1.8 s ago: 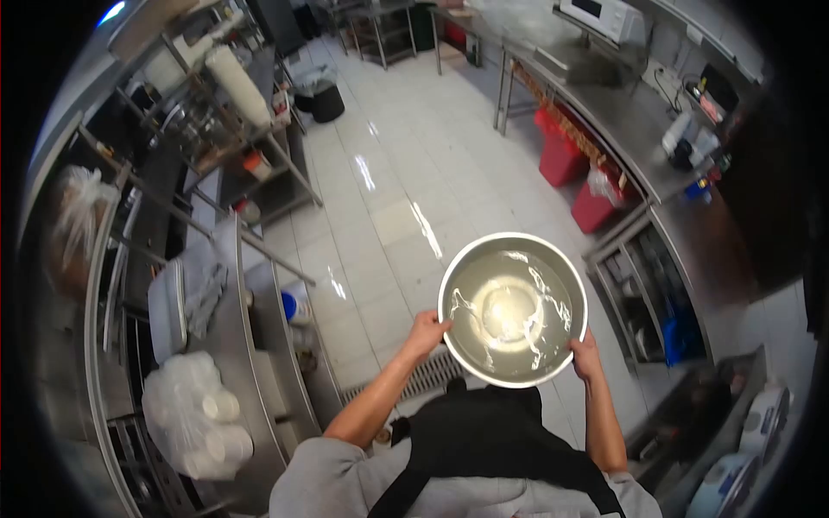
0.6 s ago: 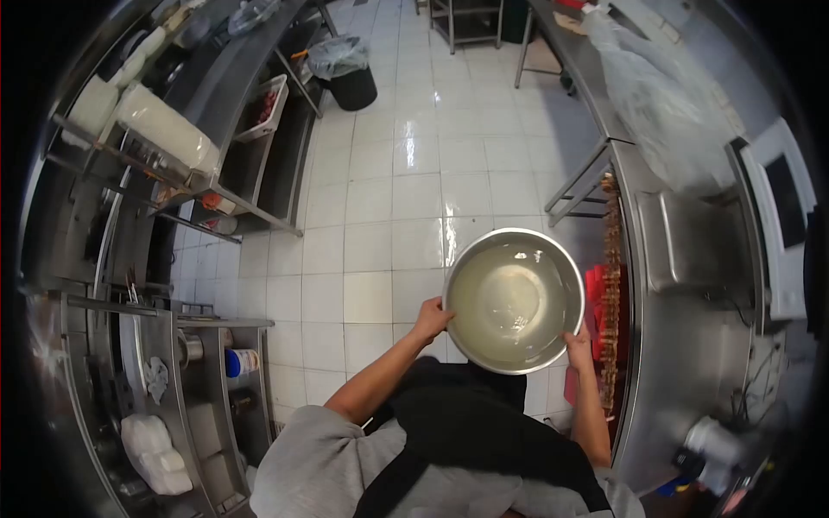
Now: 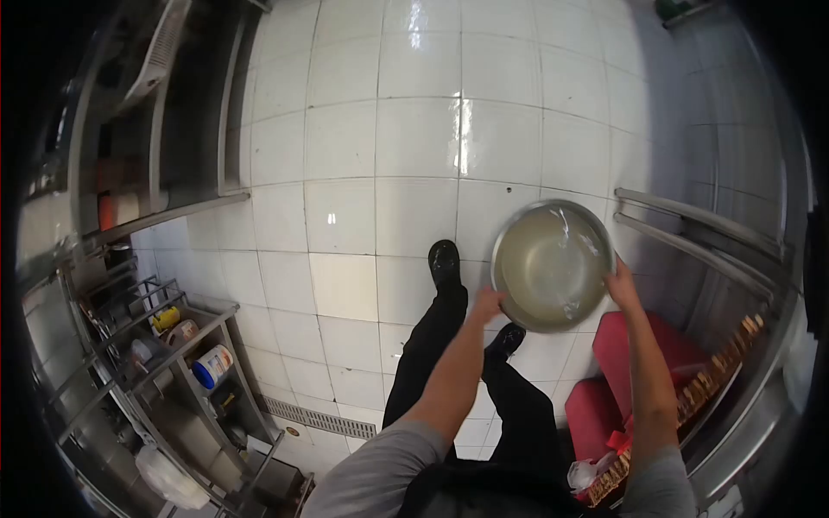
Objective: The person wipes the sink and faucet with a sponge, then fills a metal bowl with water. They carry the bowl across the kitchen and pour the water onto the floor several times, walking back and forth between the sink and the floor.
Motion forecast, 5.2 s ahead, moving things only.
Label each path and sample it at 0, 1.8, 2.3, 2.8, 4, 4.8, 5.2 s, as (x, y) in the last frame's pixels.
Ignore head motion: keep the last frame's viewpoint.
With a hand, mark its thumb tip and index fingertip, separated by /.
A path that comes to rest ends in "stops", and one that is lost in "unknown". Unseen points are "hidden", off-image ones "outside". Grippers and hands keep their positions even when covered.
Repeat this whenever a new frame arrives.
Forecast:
large metal bowl: (552, 265) (397, 123) (373, 488) (485, 510) outside outside outside
left hand: (502, 301)/(501, 293) (370, 199)/(373, 207) (427, 508)/(427, 506) (506, 513)/(508, 513) outside outside outside
right hand: (606, 269)/(606, 246) (414, 61)/(436, 45) (551, 116)/(542, 118) (442, 299)/(454, 292) outside outside outside

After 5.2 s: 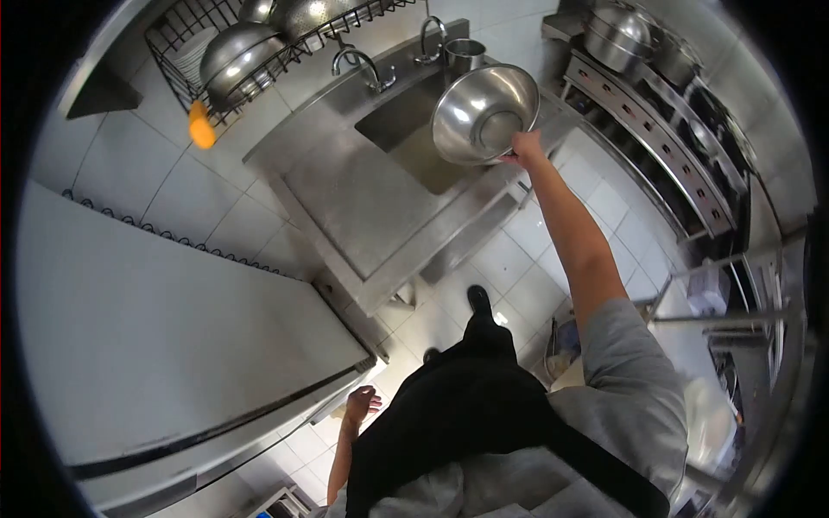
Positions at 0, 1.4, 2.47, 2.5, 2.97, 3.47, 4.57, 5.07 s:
large metal bowl: (486, 115) (439, 133) outside outside outside outside outside outside
left hand: (373, 389)/(373, 385) (479, 369)/(485, 373) outside outside/(520, 513) (510, 495)/(514, 486) outside outside outside
right hand: (509, 123)/(515, 121) (497, 124)/(488, 125) outside outside outside outside outside outside

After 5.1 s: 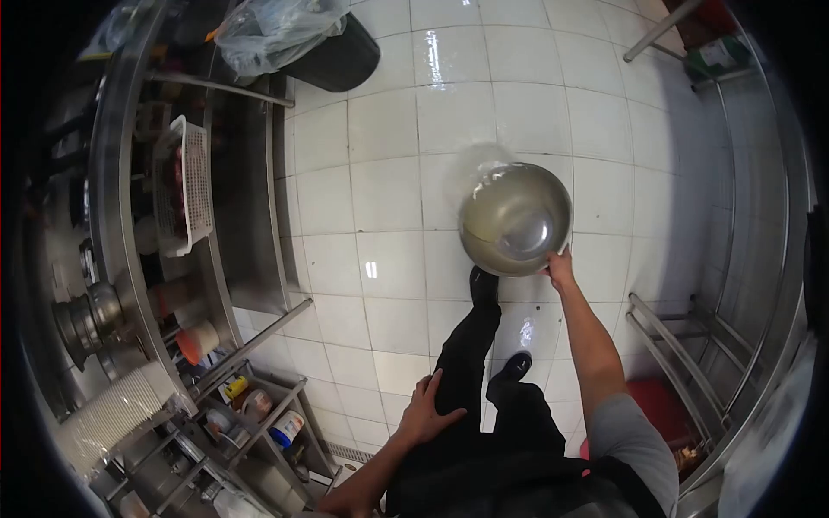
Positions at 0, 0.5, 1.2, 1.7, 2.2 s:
large metal bowl: (516, 219) (505, 175) (633, 101) outside (599, 35)
black trash can with clear liner: (302, 43) (302, 43) (299, 17) (294, 20) (311, 27)
left hand: (463, 409)/(436, 367) (459, 322)/(430, 293) (317, 28)/(289, 17) (307, 52)/(301, 42) (389, 129)/(339, 117)
right hand: (547, 250)/(556, 234) (565, 209)/(559, 192) (663, 117)/(672, 111) outside (633, 31)/(641, 26)

